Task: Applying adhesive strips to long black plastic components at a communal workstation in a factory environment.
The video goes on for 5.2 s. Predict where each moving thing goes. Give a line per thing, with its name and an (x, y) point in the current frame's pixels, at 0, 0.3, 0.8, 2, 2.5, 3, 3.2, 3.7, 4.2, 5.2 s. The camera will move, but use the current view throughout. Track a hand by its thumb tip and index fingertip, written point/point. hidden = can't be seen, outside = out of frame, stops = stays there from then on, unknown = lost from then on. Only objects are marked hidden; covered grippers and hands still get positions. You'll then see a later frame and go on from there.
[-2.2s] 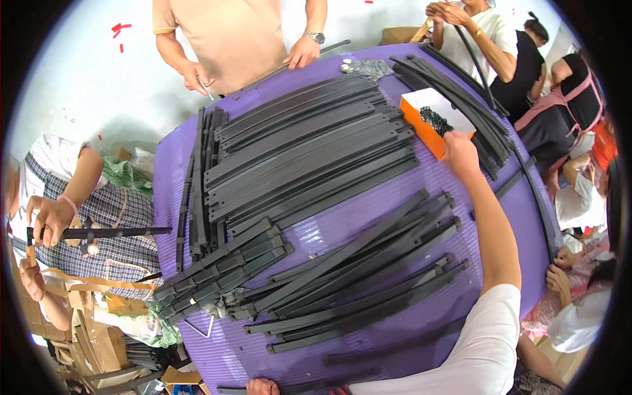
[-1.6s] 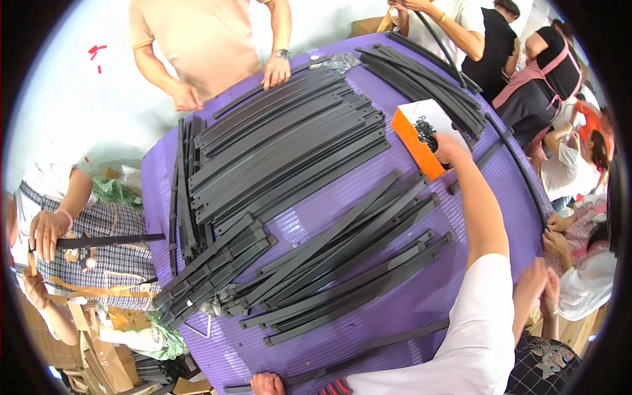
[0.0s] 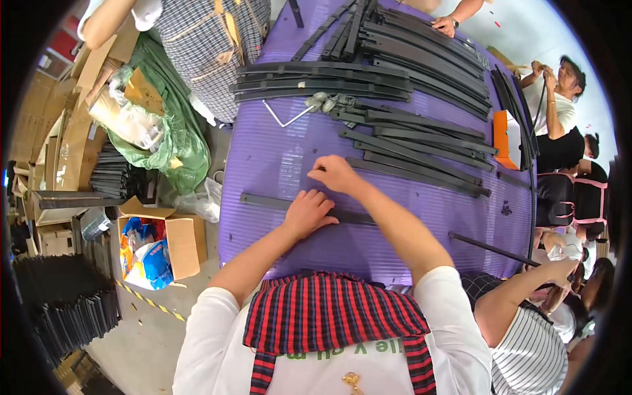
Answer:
long black plastic strip: (331, 212) (331, 212) (311, 219) (317, 214) (315, 205) (315, 214) (315, 214) (315, 214) hidden hidden
left hand: (333, 223)/(327, 207) (325, 225)/(323, 210) (311, 227)/(310, 214) (327, 202)/(329, 193) (264, 322)/(281, 304) (206, 316)/(209, 308) (166, 297)/(166, 289) (139, 244)/(142, 240) (140, 193)/(146, 189) (107, 113)/(104, 111)
right hand: (315, 174)/(316, 170) (314, 173)/(314, 168) (387, 232)/(387, 230) (372, 230)/(380, 230) (388, 226)/(394, 229) (231, 220)/(235, 218) (226, 213)/(225, 210) (233, 218)/(233, 216) (236, 218)/(237, 214) (187, 112)/(190, 112)

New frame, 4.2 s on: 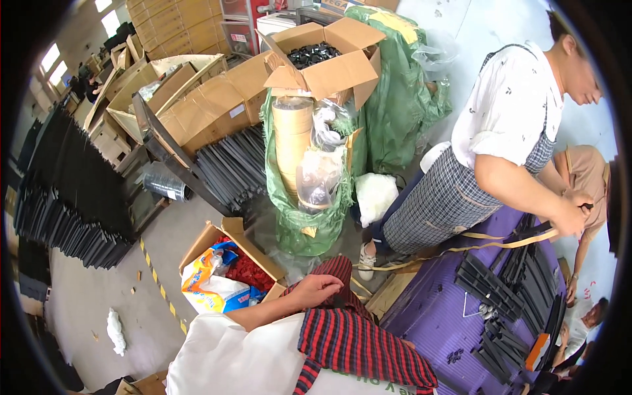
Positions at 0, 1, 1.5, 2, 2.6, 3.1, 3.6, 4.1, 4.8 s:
clear plastic bag: (434, 51) (434, 51) (434, 51) (429, 70) (442, 103) (440, 106) (433, 105) (433, 96) (437, 68)
left hand: (338, 286)/(341, 284) (294, 123)/(292, 116) (296, 123)/(296, 114) (242, 104)/(239, 101) (266, 146)/(261, 148) (287, 141)/(282, 143) (305, 141)/(300, 143) (318, 146)/(313, 147) (335, 151)/(333, 152)
right hand: (389, 349)/(392, 347) (407, 239)/(408, 241) (408, 71)/(414, 64) (416, 92)/(417, 95) (429, 81)/(430, 81) (419, 72)/(419, 74) (420, 72)/(421, 72) (422, 63)/(423, 61) (461, 65)/(460, 64)

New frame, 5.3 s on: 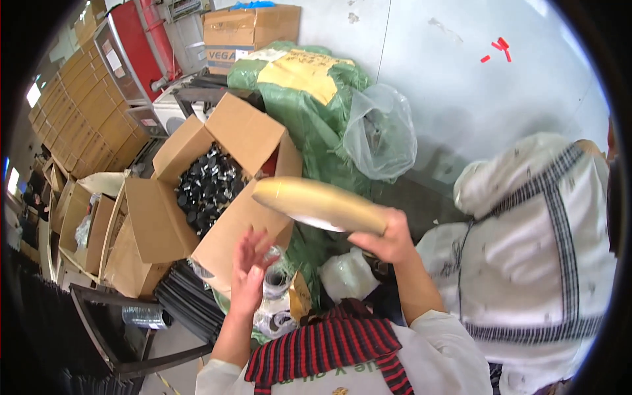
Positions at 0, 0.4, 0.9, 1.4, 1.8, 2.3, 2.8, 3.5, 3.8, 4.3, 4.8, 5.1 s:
neat roll of foam tape: (320, 206) (349, 273) (397, 335) outside outside (437, 389) (429, 394) (368, 200) (390, 142) (372, 113) (362, 115) hidden
clear plastic bag: (380, 132) (380, 132) (380, 132) (380, 132) (380, 132) (380, 132) (380, 132) (380, 132) (380, 132) (385, 129) (379, 118) (368, 122)
left hand: (273, 274)/(249, 230) (329, 286)/(319, 262) (374, 335)/(376, 314) outside/(437, 387) outside/(435, 389) (423, 393)/(428, 377) outside/(416, 379) (299, 316)/(299, 311) (286, 319)/(287, 318) (340, 260)/(323, 244) (351, 153)/(353, 161) (343, 156)/(347, 162)
right hand: (360, 238)/(349, 217) (375, 288)/(379, 259) (408, 355)/(415, 340) outside outside outside/(449, 393) outside/(437, 394) (380, 212)/(391, 191) (382, 105)/(384, 118) (370, 93)/(368, 98) (361, 119)/(361, 108) (362, 122)/(361, 117)

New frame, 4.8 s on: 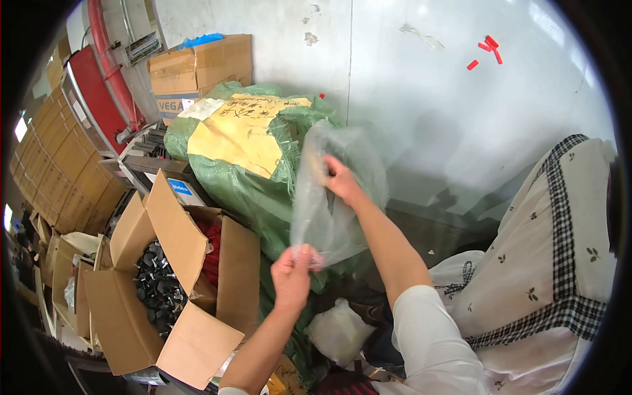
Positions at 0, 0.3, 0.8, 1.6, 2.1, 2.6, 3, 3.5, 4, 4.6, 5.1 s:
clear plastic bag: (336, 196) (318, 207) (338, 226) (338, 226) (338, 226) (338, 226) (338, 226) (338, 226) (338, 226) (338, 226) hidden
left hand: (303, 247)/(308, 254) (291, 257)/(299, 261) (308, 376)/(309, 372) outside outside outside outside outside outside outside outside
right hand: (320, 179)/(318, 162) (323, 178)/(322, 172) (331, 270)/(333, 257) outside outside unknown

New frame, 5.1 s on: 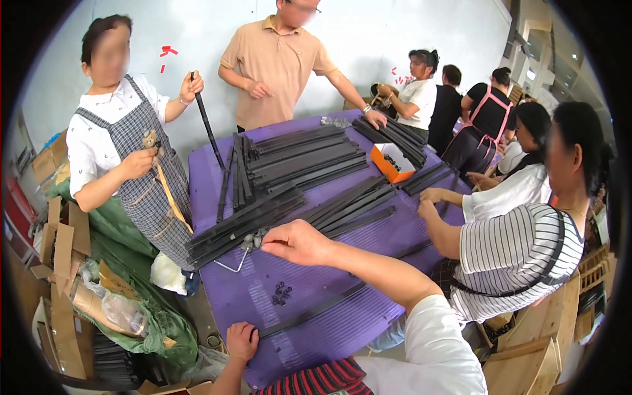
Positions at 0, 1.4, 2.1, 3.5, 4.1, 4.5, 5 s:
partly unwound roll of foam tape: (367, 73) (367, 73) (367, 73) (432, 76) (379, 181) (382, 184) (378, 191)
left hand: (256, 333)/(253, 329) (251, 319)/(248, 322) (249, 318)/(245, 321) (248, 327)/(246, 328) (251, 329)/(248, 329) stops
right hand: (268, 249)/(268, 243) (386, 281)/(391, 267) (373, 310)/(384, 294) (393, 69)/(404, 53) (400, 156)/(416, 156) (384, 174)/(387, 152) (370, 183)/(353, 172)

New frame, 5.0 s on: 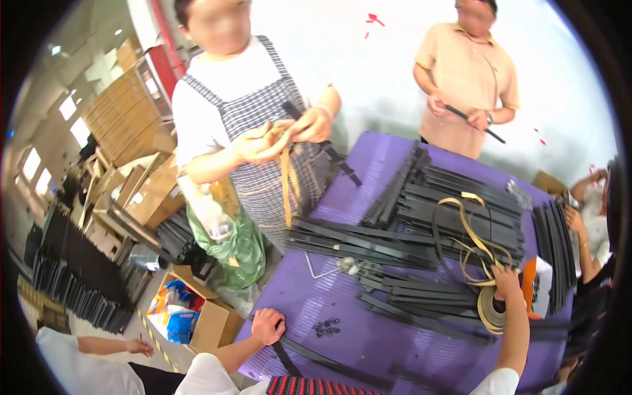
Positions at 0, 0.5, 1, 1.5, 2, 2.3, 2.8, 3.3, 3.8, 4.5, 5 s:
partly unwound roll of foam tape: (497, 308) (508, 268) outside hidden outside outside outside hidden hidden hidden hidden
left hand: (283, 324)/(282, 321) (283, 320)/(281, 318) (297, 325)/(296, 311) outside outside outside outside outside outside/(291, 386) outside outside
right hand: (498, 294)/(495, 269) (525, 262)/(541, 239) outside/(447, 379) outside outside outside outside outside outside outside outside

